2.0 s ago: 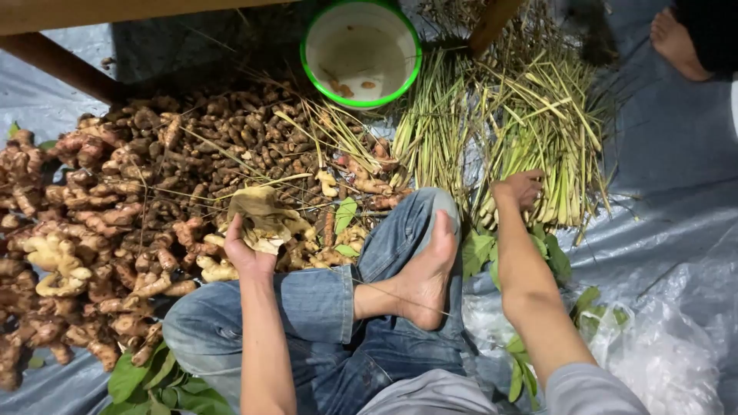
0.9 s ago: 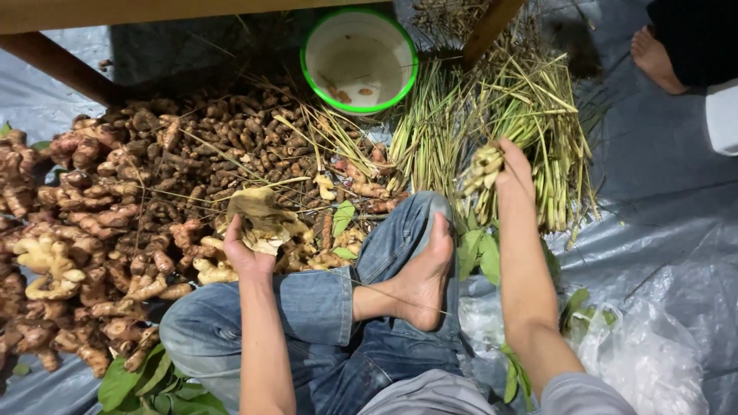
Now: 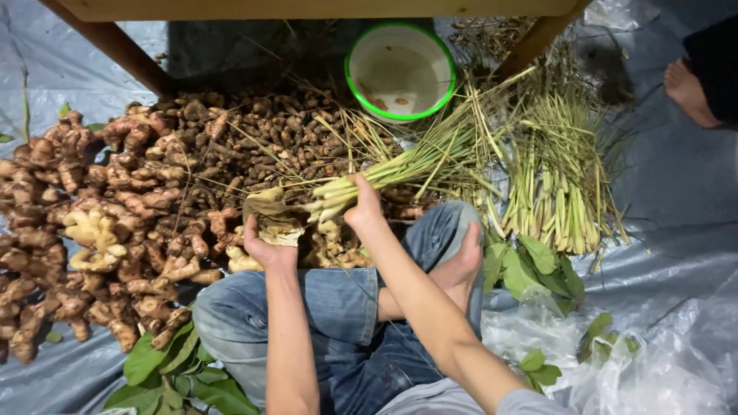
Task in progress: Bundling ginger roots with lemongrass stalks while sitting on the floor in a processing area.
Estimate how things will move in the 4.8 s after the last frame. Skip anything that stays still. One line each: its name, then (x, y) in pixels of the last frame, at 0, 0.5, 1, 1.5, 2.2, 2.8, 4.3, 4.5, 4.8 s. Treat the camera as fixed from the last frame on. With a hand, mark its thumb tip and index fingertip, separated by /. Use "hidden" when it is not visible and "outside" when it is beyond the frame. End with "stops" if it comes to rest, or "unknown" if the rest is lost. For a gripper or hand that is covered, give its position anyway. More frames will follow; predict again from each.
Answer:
stained beige cloth: (274, 214) (289, 217) (302, 223) (290, 221) (279, 203) (320, 227) hidden hidden hidden
bunch of lemongrass stalks: (406, 165) (396, 177) (404, 175) (422, 166) (381, 133) (394, 108) (282, 160) (294, 150) (332, 126)
left hand: (249, 212)/(257, 204) (285, 194)/(278, 205) (290, 211)/(285, 215) (270, 216)/(271, 214) (276, 211)/(277, 212) (338, 241)/(324, 245) (305, 179)/(310, 172) (333, 174)/(323, 189) (363, 161)/(360, 160)
right hand: (348, 174)/(356, 178) (350, 181)/(369, 198) (367, 170)/(388, 196) (372, 187)/(383, 180) (321, 175)/(338, 152) (349, 144)/(365, 132) (317, 205)/(329, 195) (317, 207)/(322, 193) (330, 190)/(327, 168)

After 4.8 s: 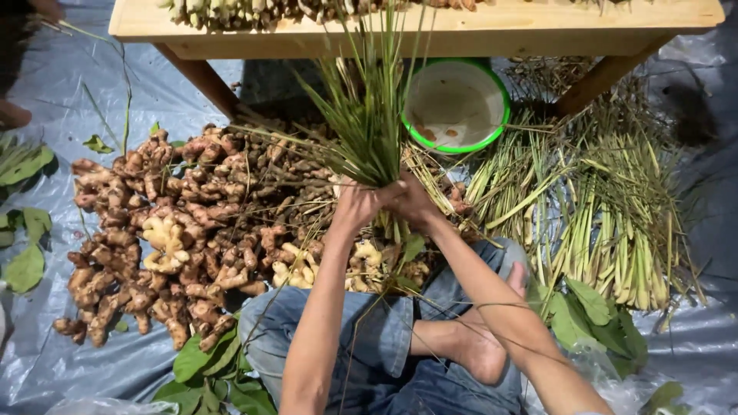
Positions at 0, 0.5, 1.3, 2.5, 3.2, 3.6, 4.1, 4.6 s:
stained beige cloth: hidden (337, 170) (313, 221) (315, 220) (313, 211) (310, 218) stops
bunch of lemongrass stalks: (375, 150) (437, 123) (502, 56) (485, 64) (489, 64) (487, 67) (494, 69) (494, 68)
left hand: (401, 185)/(399, 183) (349, 169)/(344, 153) (310, 215)/(306, 214) (298, 215)/(301, 232) (303, 211)/(301, 225) (295, 217)/(300, 215) (293, 219)/(298, 215) (293, 223)/(298, 218)
right hand: (368, 210)/(367, 189) (398, 152)/(417, 128) (453, 80)/(471, 72) (452, 94)/(464, 82) (453, 91)/(471, 84) (456, 88)/(476, 82) (462, 95)/(479, 86) (462, 93)/(482, 89)

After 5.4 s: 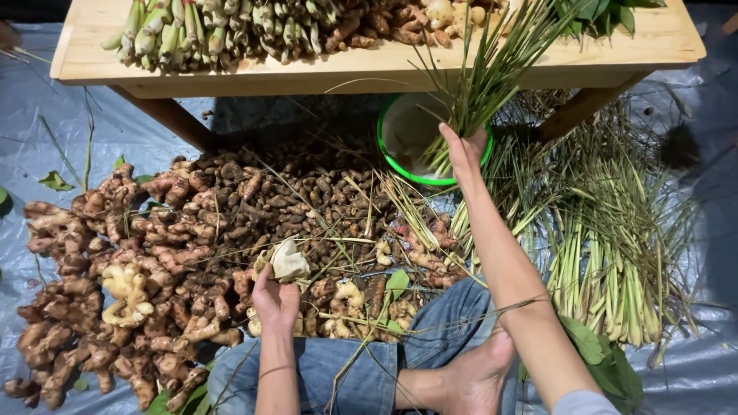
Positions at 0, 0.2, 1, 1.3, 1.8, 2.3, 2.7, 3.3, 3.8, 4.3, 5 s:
stained beige cloth: (286, 259) (286, 259) (266, 261) (256, 266) (259, 260) (311, 279) (307, 304) (289, 283) (285, 286) (291, 286) (318, 260)
bunch of lemongrass stalks: (475, 101) (470, 104) (292, 139) (271, 181) (275, 207) (281, 211) stops
left hand: (267, 266)/(273, 259) (267, 265)/(273, 257) (245, 267)/(251, 259) (231, 269)/(240, 258) (233, 267)/(241, 254) (281, 291)/(284, 270) (300, 292)/(293, 271) (290, 283)/(290, 266) (280, 280)/(288, 266) (278, 284)/(291, 270) (305, 260)/(316, 246)
right hand: (443, 131)/(459, 125) (432, 125)/(450, 116) (320, 184)/(321, 153) (290, 208)/(292, 182) (289, 209)/(293, 185) (330, 272)/(329, 266) (326, 303)/(327, 295) (379, 241)/(371, 236) (370, 244)/(371, 236) (372, 244)/(371, 239) (388, 218)/(389, 215)

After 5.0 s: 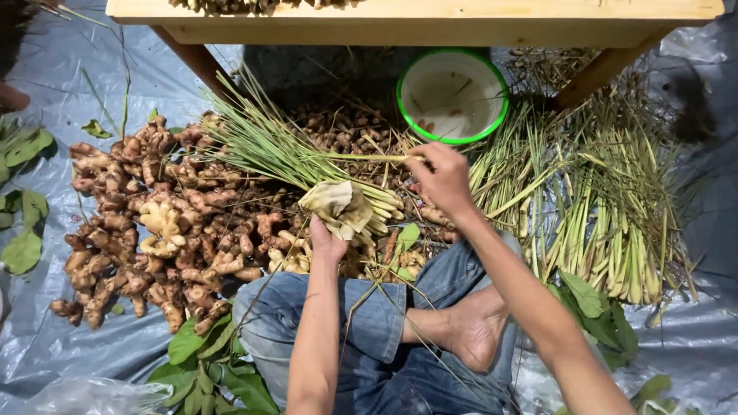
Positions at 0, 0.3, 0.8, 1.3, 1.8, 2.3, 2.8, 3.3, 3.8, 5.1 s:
stained beige cloth: (337, 207) (338, 209) (351, 221) (352, 220) (343, 223) (357, 218) (322, 216) (268, 208) (222, 211) (381, 203)
single lemongrass stalk: (340, 156) (436, 103) (323, 197) (318, 199) (312, 207) (316, 187) (302, 203) (300, 221) (297, 224) (331, 185)
left hand: (325, 205)/(335, 195) (329, 205)/(341, 195) (350, 232)/(354, 222) (362, 230)/(353, 217) (349, 223)/(344, 212) (356, 228)/(355, 222) (331, 216)/(326, 207) (284, 208)/(273, 200) (235, 207)/(225, 208) (390, 215)/(386, 212)
right hand: (406, 159)/(407, 156) (533, 107)/(536, 99) (371, 219)/(373, 219) (369, 228)/(369, 226) (365, 241)/(366, 239) (366, 237)/(363, 237) (363, 250)/(365, 248) (381, 250)/(380, 246) (406, 245)/(405, 240) (395, 222)/(393, 226)

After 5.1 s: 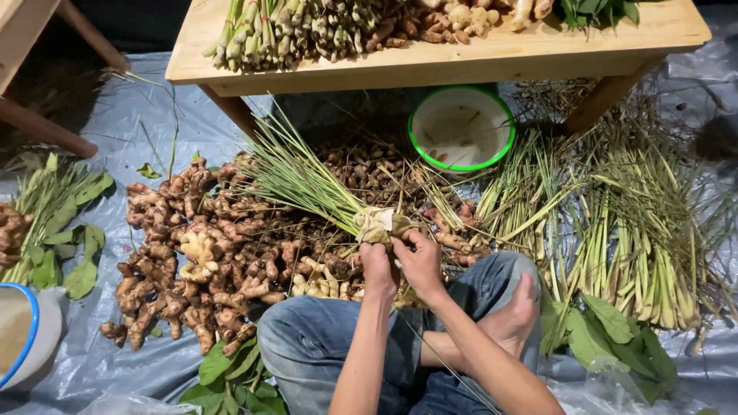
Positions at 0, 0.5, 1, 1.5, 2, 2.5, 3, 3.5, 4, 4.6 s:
stained beige cloth: (382, 224) (357, 214) (391, 232) (338, 209) (232, 194) (202, 151) (298, 177) (308, 193) (306, 186) (350, 228)
single lemongrass stalk: (334, 207) (344, 210) (353, 209) (344, 214) (352, 207) outside outside outside hidden hidden
left hand: (389, 234)/(386, 232) (365, 223)/(360, 214) (398, 246)/(400, 240) (344, 207)/(341, 199) (230, 185)/(217, 174) (190, 146)/(178, 119) (287, 172)/(303, 158) (310, 203)/(314, 193) (317, 199)/(314, 189) (356, 237)/(351, 223)
right hand: (391, 238)/(389, 242) (402, 243)/(401, 243) (403, 237)/(400, 240) (418, 250)/(415, 249) (458, 217)/(450, 212) (495, 95)/(494, 93) outside outside (322, 192)/(321, 184) (359, 206)/(363, 203)

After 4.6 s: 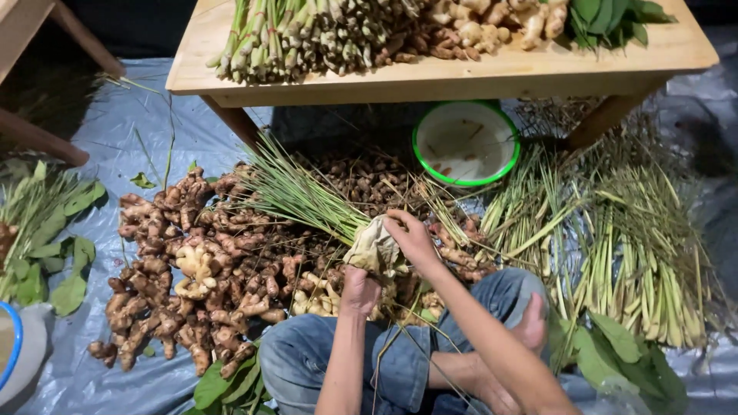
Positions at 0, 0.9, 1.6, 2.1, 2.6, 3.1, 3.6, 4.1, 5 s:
stained beige cloth: (374, 244) (339, 236) (338, 248) (341, 252) (337, 247) (360, 251) (379, 262) stops
single lemongrass stalk: hidden hidden hidden hidden (359, 198) (448, 132) (424, 165) (434, 166) (379, 174)
left hand: (381, 253)/(375, 240) (327, 238)/(337, 229) (327, 250)/(335, 238) (331, 254)/(337, 246) (327, 249)/(334, 242) (346, 254)/(356, 248) (379, 271)/(376, 254) (382, 267)/(382, 253) (384, 272)/(385, 259)
right hand: (383, 222)/(384, 218) (413, 220)/(409, 220) (400, 243)/(404, 233) (385, 242)/(385, 235) (428, 206)/(429, 203) (444, 214)/(442, 206) (382, 246)/(388, 241) (392, 230)/(396, 231) (374, 246)/(382, 244)

